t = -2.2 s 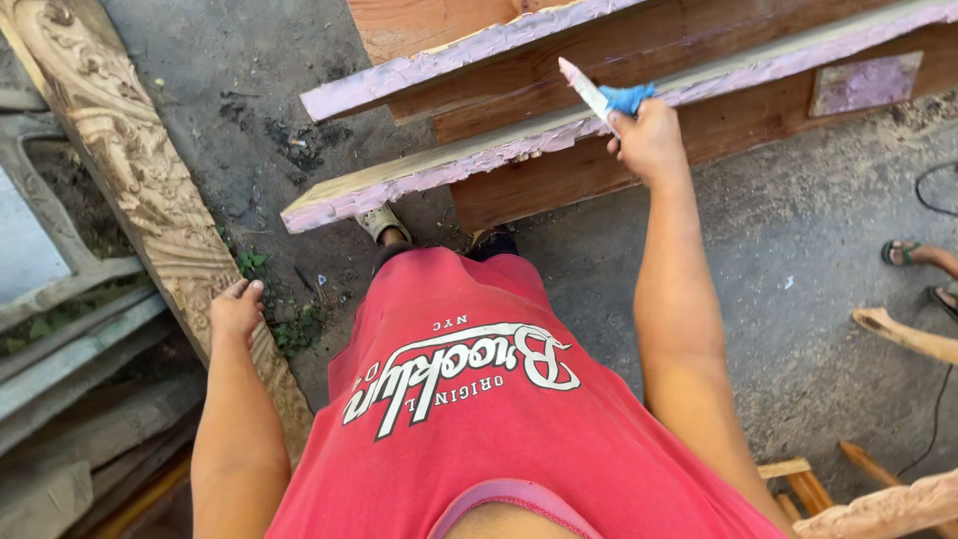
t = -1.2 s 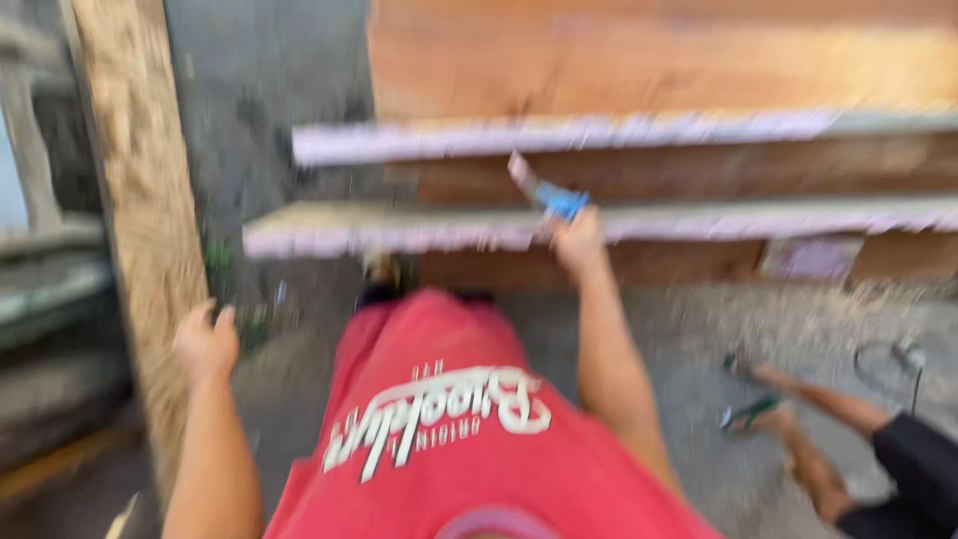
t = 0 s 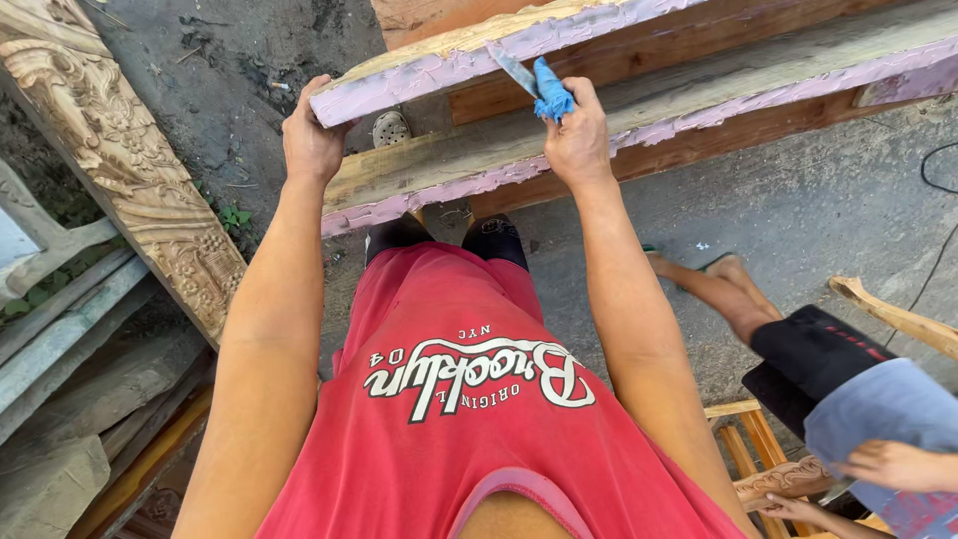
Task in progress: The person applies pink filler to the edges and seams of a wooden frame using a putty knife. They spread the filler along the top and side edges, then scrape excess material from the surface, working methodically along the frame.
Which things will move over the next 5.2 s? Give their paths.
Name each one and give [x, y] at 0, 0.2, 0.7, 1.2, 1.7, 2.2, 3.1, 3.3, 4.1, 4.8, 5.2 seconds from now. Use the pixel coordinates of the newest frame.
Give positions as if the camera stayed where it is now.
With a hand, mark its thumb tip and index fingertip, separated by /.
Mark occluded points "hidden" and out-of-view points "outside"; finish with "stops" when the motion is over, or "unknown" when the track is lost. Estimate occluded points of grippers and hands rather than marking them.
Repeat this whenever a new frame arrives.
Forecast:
putty knife with blue-wrapped handle: [540, 87] [575, 84] [570, 88] [565, 93] [513, 98] [540, 99] [534, 103] [504, 118] [496, 122] [613, 98] [610, 91]
left hand: [356, 115]/[329, 71] [358, 116]/[330, 73] [357, 115]/[326, 74] [358, 114]/[328, 74] [354, 113]/[323, 71] [357, 111]/[328, 69] [369, 110]/[336, 69] [371, 113]/[334, 71] [373, 113]/[338, 73] [378, 118]/[338, 73] [357, 120]/[331, 82]
right hand: [552, 110]/[549, 91] [576, 119]/[574, 95] [569, 118]/[566, 98] [562, 120]/[564, 105] [513, 134]/[512, 116] [528, 130]/[527, 119] [523, 137]/[520, 131] [514, 147]/[509, 131] [508, 149]/[502, 133] [604, 128]/[607, 114] [610, 115]/[614, 106]

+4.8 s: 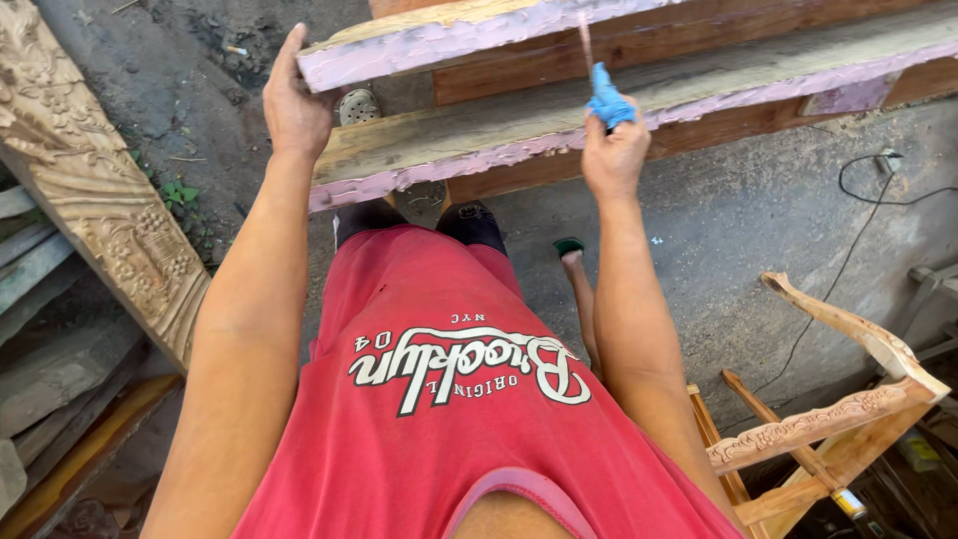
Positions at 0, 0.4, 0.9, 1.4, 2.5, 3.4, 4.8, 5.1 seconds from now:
putty knife with blue-wrapped handle: [599, 79] [594, 73] [670, 60] [659, 62] [662, 202] [717, 37] outside [657, 10]
left hand: [348, 83]/[305, 26] [323, 83]/[294, 38] [313, 88]/[286, 41] [303, 89]/[280, 42] [195, 65]/[180, 28] [435, 14]/outside outside outside
right hand: [588, 110]/[592, 96] [594, 98]/[598, 89] [650, 86]/[654, 81] [655, 87]/[661, 81] [652, 220]/[659, 204] [716, 54]/[717, 40] [687, 34]/[689, 36] [667, 39]/[666, 45]

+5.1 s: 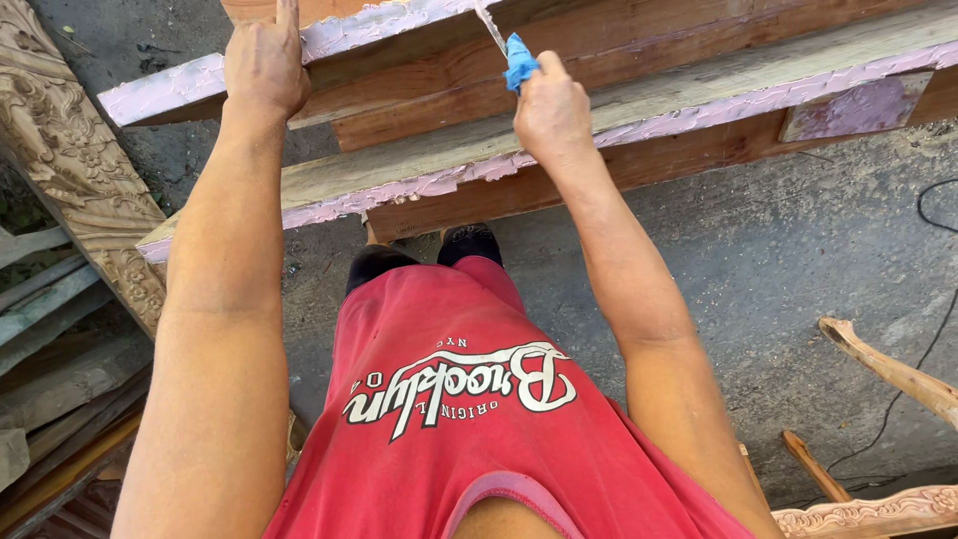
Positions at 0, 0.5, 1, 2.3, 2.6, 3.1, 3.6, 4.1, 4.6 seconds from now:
putty knife with blue-wrapped handle: [513, 52] [541, 28] [536, 26] [492, 56] [547, 45] [491, 66] [558, 34] [604, 34] [662, 20]
left hand: [283, 59]/outside [289, 61]/[291, 3] [297, 65]/[297, 8] [300, 67]/[304, 23] [300, 65]/[304, 24] [301, 67]/[305, 29] [297, 66]/[299, 17] [293, 69]/[292, 8] [287, 76]/[287, 1]
right hand: [529, 80]/[534, 85] [531, 67]/[533, 66] [540, 62]/[543, 52] [500, 86]/[501, 85] [539, 78]/[537, 86] [493, 101]/[501, 101] [545, 73]/[546, 79] [583, 75]/[585, 79] [656, 55]/[654, 57]

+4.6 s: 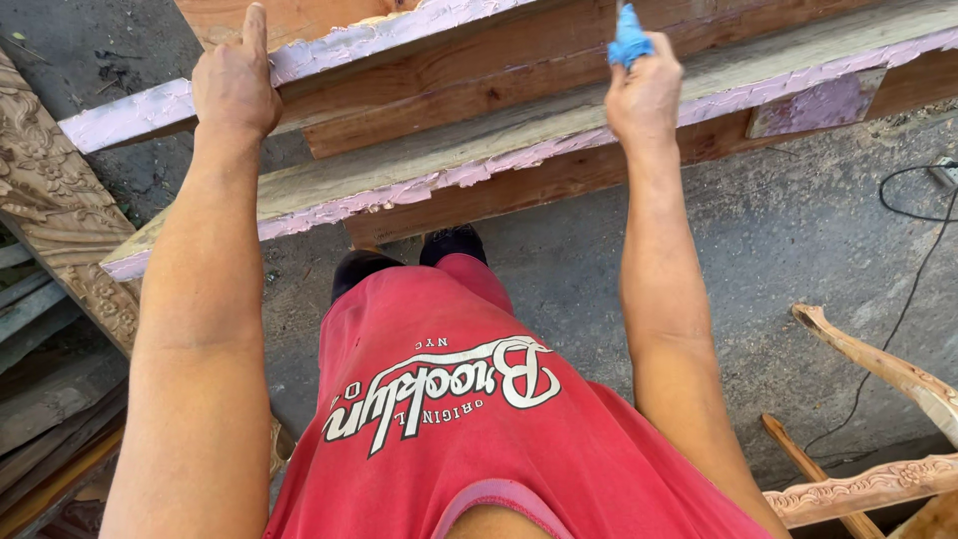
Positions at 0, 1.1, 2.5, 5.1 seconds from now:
putty knife with blue-wrapped handle: [626, 24] [637, 30] [609, 162] [884, 233]
left hand: [254, 84]/[251, 8] [245, 74]/outside [265, 93]/[264, 9] outside
right hand: [621, 58]/[619, 60] [622, 12]/[616, 27] [601, 183]/[610, 165] [877, 245]/[888, 228]

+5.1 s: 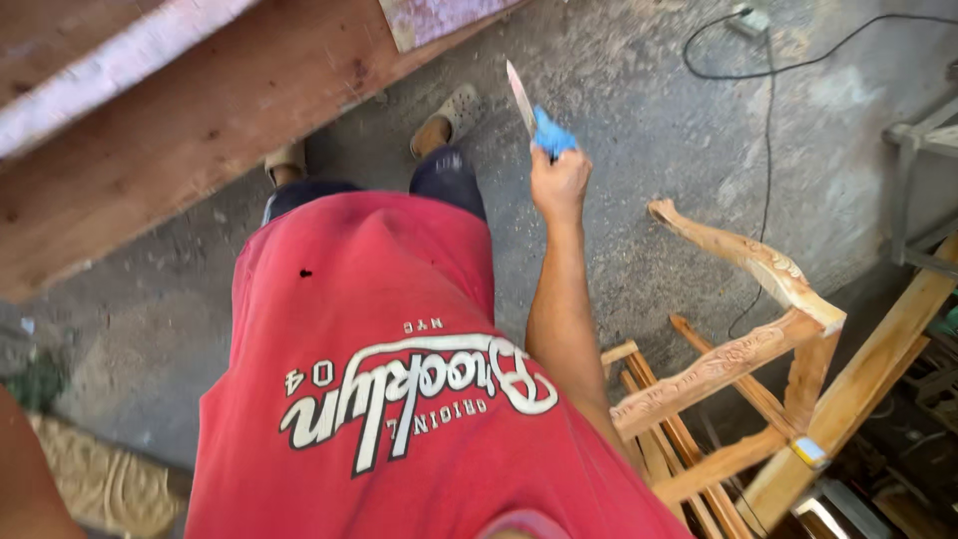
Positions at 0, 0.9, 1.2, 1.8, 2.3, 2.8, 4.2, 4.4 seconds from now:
putty knife with blue-wrapped handle: [539, 124] [500, 57] [509, 48] [514, 42] [491, 59] [514, 53] [490, 54] [462, 65]
left hand: outside [390, 76]/[379, 17] [390, 79]/[375, 16] [385, 84]/[367, 21] [385, 81]/[366, 18] stops
right hand: [537, 140]/[541, 118] [505, 74]/[502, 55] [508, 64]/[502, 47] [512, 65]/[506, 44] [496, 80]/[487, 55] [513, 74]/[506, 56] [493, 91]/[484, 63] [476, 101]/[463, 77]

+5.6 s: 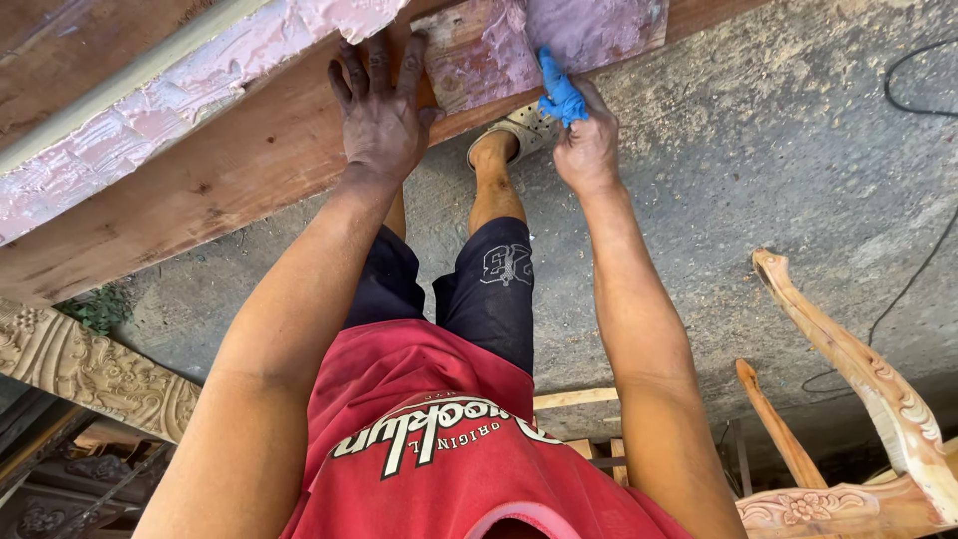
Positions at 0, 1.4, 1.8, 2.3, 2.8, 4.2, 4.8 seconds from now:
putty knife with blue-wrapped handle: [551, 76] [727, 79] outside outside outside outside outside
left hand: [434, 114]/[416, 34] [327, 199]/[319, 118] outside outside outside outside outside
right hand: [566, 114]/[546, 68] [700, 115]/[718, 62] outside outside outside outside outside

